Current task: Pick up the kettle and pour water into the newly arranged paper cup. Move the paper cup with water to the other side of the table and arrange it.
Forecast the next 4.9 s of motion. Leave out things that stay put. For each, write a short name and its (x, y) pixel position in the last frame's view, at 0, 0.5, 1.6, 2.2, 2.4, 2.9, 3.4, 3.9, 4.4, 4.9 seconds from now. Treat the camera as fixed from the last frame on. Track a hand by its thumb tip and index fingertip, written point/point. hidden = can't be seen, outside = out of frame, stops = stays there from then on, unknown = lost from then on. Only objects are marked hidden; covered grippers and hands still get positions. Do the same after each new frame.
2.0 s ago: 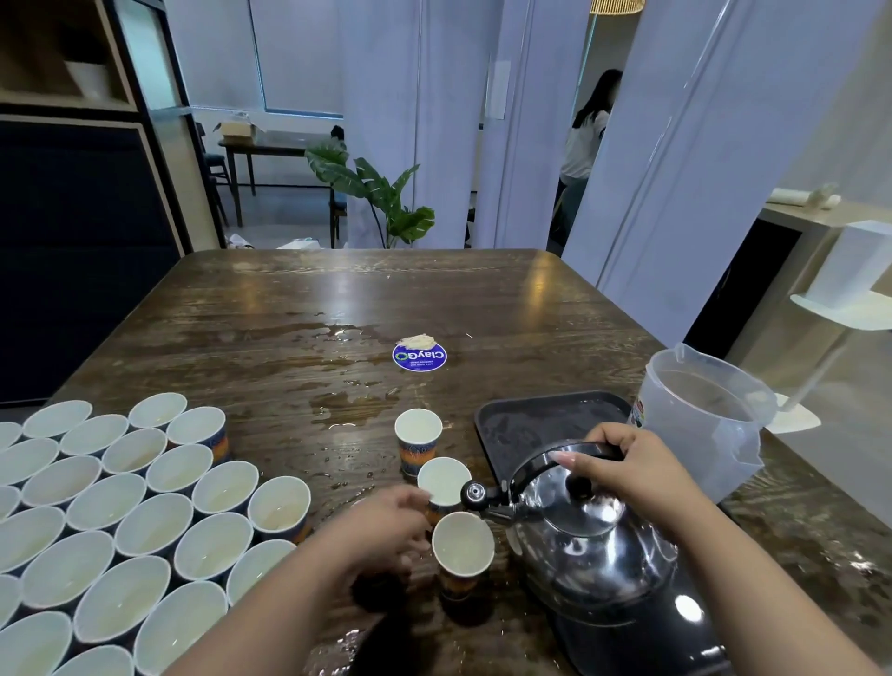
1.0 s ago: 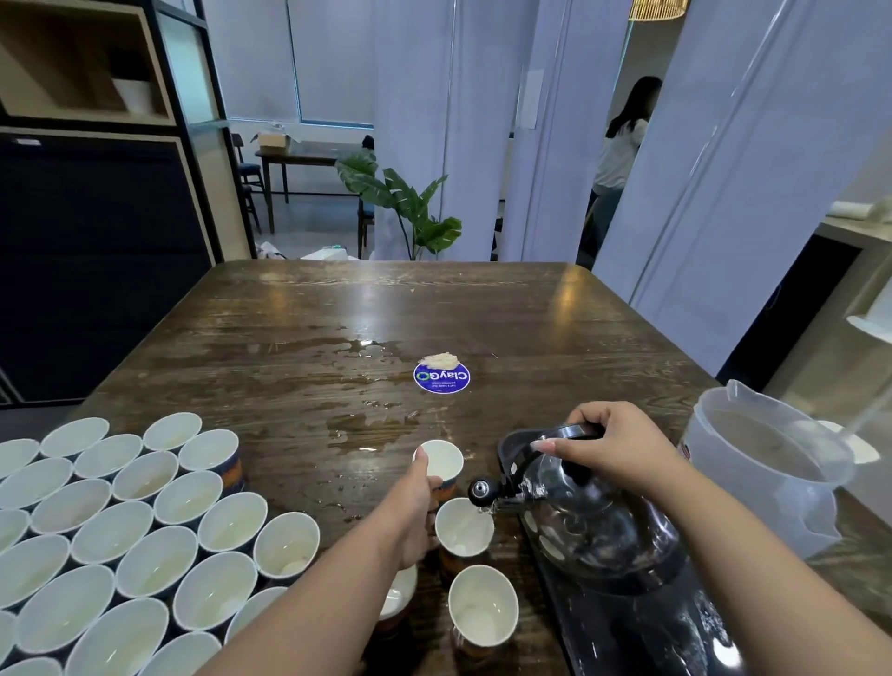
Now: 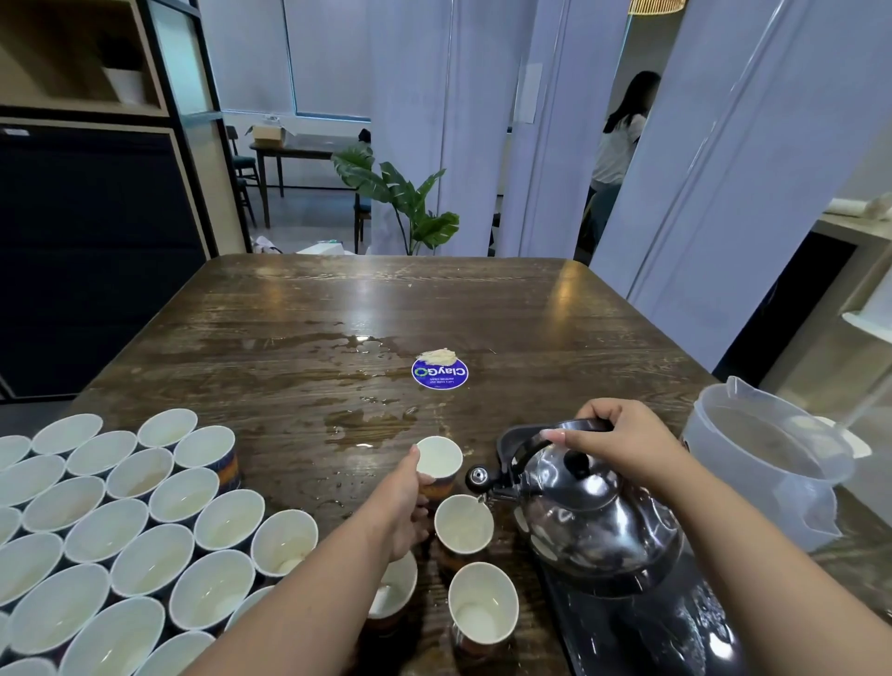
steel kettle with black handle: (592, 510) (555, 470) (538, 440) (561, 482) (601, 520) (660, 593) (651, 598) (650, 568) stops
blue and orange paper cup: (464, 531) (464, 531) (464, 531) (464, 531) (464, 531) (464, 531) (464, 531) (468, 530) (471, 534) (449, 472)
blue and orange paper cup: (482, 609) (482, 609) (482, 609) (482, 609) (482, 609) (482, 609) (482, 609) (477, 606) (480, 604) (540, 546)
left hand: (417, 444)/(441, 481) (406, 430)/(422, 455) (406, 425)/(429, 456) (404, 424)/(431, 454) (412, 430)/(440, 459) (436, 454)/(445, 466) (421, 523)/(427, 487) (446, 554)/(483, 491) (461, 561)/(498, 513) (454, 498)/(470, 429)
right hand: (543, 436)/(585, 444) (514, 395)/(548, 403) (473, 382)/(515, 379) (556, 400)/(594, 416) (604, 431)/(643, 459) (686, 509)/(692, 541) (671, 533)/(701, 540) (488, 662)/(484, 551) (476, 641)/(479, 555) (525, 580)/(545, 521)

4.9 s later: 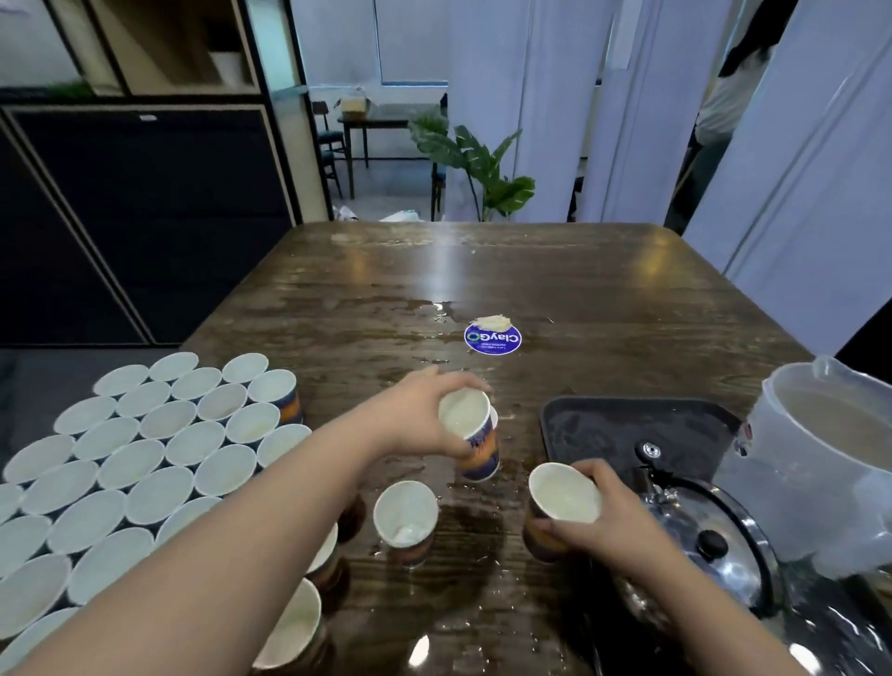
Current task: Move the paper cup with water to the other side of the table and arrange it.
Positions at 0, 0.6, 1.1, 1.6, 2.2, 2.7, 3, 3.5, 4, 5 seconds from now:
blue and orange paper cup: (482, 449) (482, 449) (482, 449) (482, 449) (482, 449) (482, 449) (482, 449) (482, 449) (482, 449) (404, 386)
blue and orange paper cup: (467, 422) (320, 371) (315, 397) (305, 402) stops
blue and orange paper cup: (560, 507) (397, 388) (372, 418) (345, 423) stops
blue and orange paper cup: (406, 523) (406, 523) (406, 523) (406, 523) (406, 523) (406, 523) (406, 523) (402, 472) (460, 486) (499, 452)
left hand: (469, 447)/(492, 384) (325, 381)/(343, 337) (317, 411)/(335, 379) (316, 385)/(332, 384) (333, 364)/(339, 395) (338, 382)/(343, 393) (340, 380)/(348, 391) (343, 381)/(360, 379) (416, 412)/(418, 366) (411, 397)/(428, 359)
right hand: (533, 532)/(565, 483) (362, 403)/(403, 362) (346, 431)/(381, 402) (355, 411)/(356, 418) (350, 387)/(351, 407) (428, 508)/(411, 453) (411, 556)/(421, 465) (388, 505)/(414, 454) (437, 524)/(459, 468) (468, 469)/(511, 428)

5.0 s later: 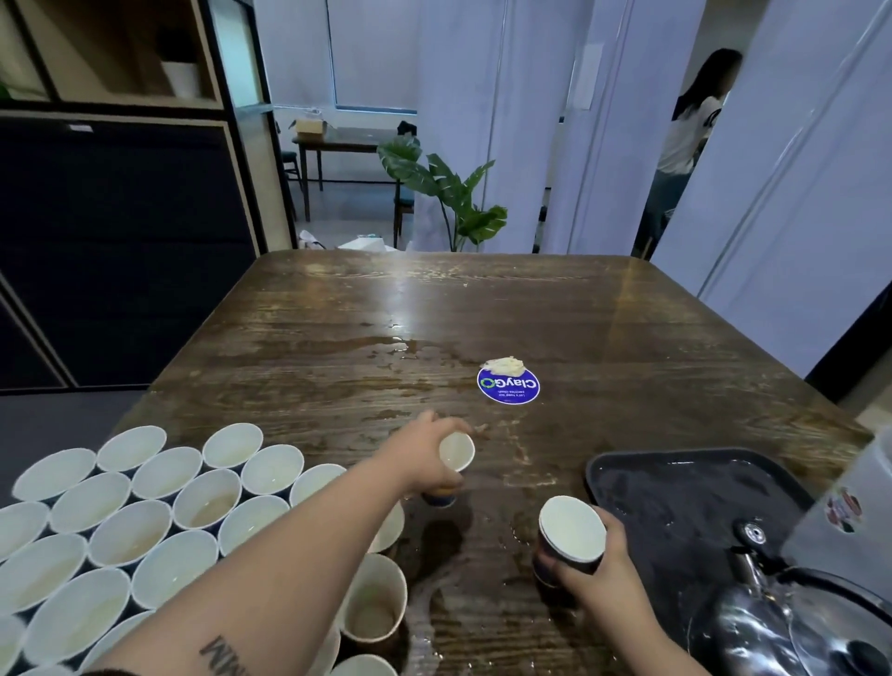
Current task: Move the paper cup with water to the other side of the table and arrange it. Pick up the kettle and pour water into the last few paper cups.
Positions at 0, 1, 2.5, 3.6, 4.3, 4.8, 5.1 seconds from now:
steel kettle with black handle: (808, 634) (808, 634) (808, 634) (808, 634) outside outside outside
blue and orange paper cup: (449, 464) (382, 467) (380, 475) stops
blue and orange paper cup: (569, 541) (554, 533) outside outside outside stops
blue and orange paper cup: hidden hidden (626, 638) (652, 659) stops
left hand: (459, 478)/(471, 428) (412, 456)/(402, 449) outside/(601, 593) outside/(547, 610) (540, 641)/(546, 642) (571, 614)/(581, 653) (599, 617)/(594, 634)
right hand: (539, 568)/(582, 511) (529, 560)/(568, 494) (626, 621)/(688, 659) (769, 592)/(771, 617) outside outside (879, 634)/outside

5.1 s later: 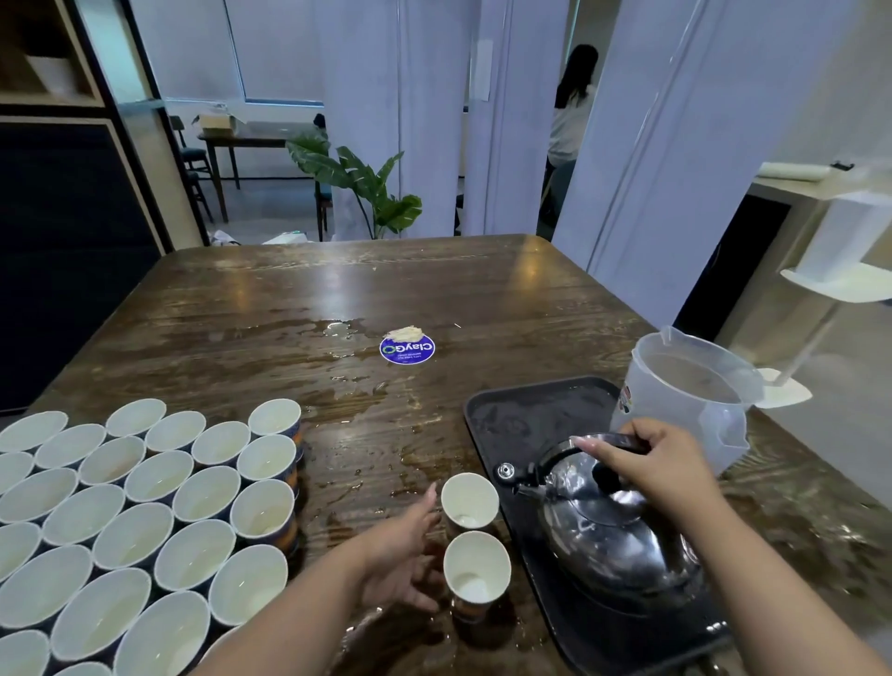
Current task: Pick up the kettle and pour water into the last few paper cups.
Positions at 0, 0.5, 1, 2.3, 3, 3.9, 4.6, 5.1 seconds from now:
steel kettle with black handle: (609, 527) (590, 501) (593, 486) (617, 540) (634, 567) (642, 565) stops
left hand: (435, 486)/(447, 510) (437, 481)/(477, 521) (430, 484)/(467, 507) (479, 629)/(471, 558) (482, 618)/(493, 551) stops
right hand: (574, 444)/(620, 461) (531, 435)/(592, 440) (517, 422)/(583, 423) (556, 464)/(628, 463) (552, 506)/(630, 488) (547, 496)/(634, 475) (545, 497)/(631, 477) (541, 503)/(628, 472)

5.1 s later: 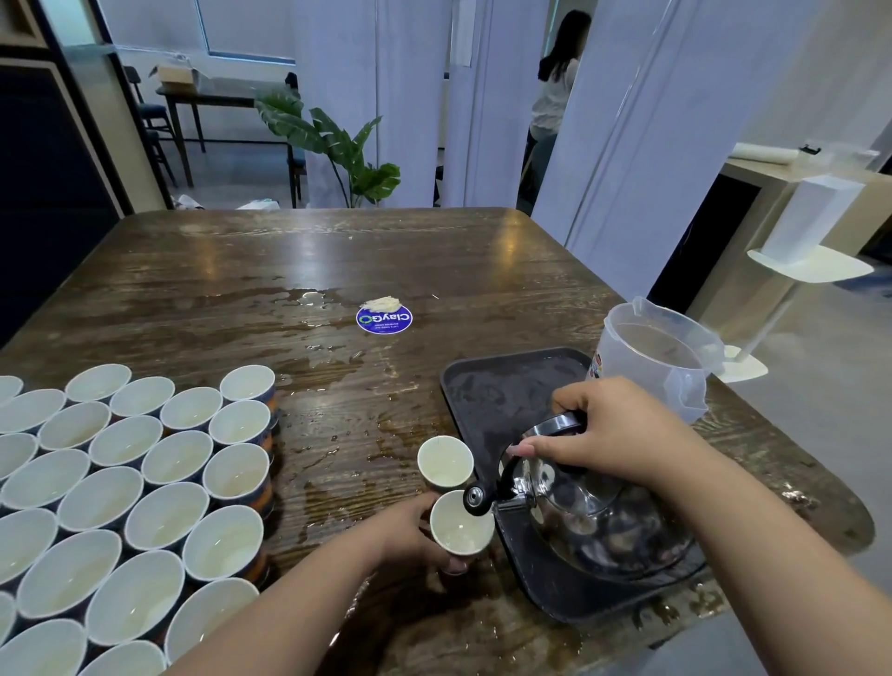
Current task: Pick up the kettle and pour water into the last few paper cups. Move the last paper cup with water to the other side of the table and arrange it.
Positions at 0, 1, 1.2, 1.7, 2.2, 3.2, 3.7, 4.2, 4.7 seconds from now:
steel kettle with black handle: (606, 505) (587, 507) (571, 481) (541, 434) (533, 437) (537, 425) stops
blue and orange paper cup: (461, 530) (461, 529) (457, 531) (457, 529) (456, 531) (411, 531) (351, 499) (244, 406) (133, 307)
blue and orange paper cup: (446, 464) (446, 464) (446, 464) (446, 464) (446, 464) (446, 464) (444, 470) (413, 443) (357, 379)
left hand: (458, 565)/(462, 505) (461, 569)/(464, 507) (461, 571)/(462, 508) (459, 571)/(460, 506) (455, 572)/(452, 504) (430, 568)/(418, 506) (375, 528)/(349, 472) (269, 433)/(247, 376) (164, 324)/(151, 279)
right hand: (512, 455)/(595, 426) (603, 424)/(638, 449) (608, 404)/(636, 441) (577, 374)/(586, 401) (562, 385)/(557, 397) (477, 465)/(484, 396) (425, 501)/(445, 420) (392, 467)/(416, 415) (332, 394)/(368, 363)

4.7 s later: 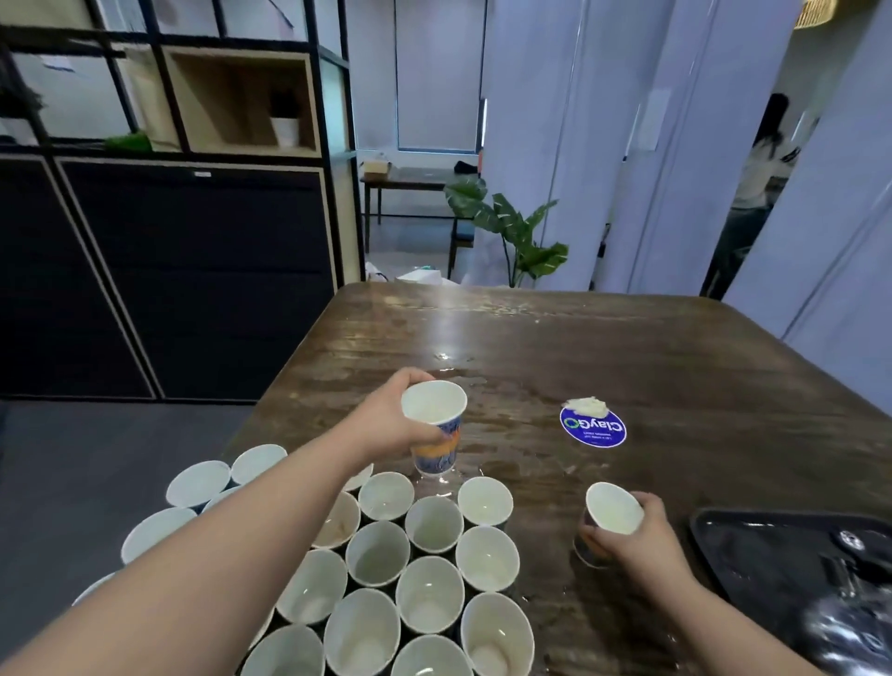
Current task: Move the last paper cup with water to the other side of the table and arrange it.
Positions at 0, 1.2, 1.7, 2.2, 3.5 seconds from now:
blue and orange paper cup: (435, 424) (417, 453) (440, 471) stops
blue and orange paper cup: (609, 521) (525, 458) (530, 463) (523, 456) (479, 457)
left hand: (447, 439)/(437, 386) (444, 441)/(424, 424) (452, 417)/(454, 449) (418, 387)/(425, 422) (449, 409)/(451, 439)
right hand: (583, 537)/(622, 502) (502, 466)/(534, 437) (506, 471)/(535, 443) (501, 462)/(530, 442) (485, 420)/(483, 426)

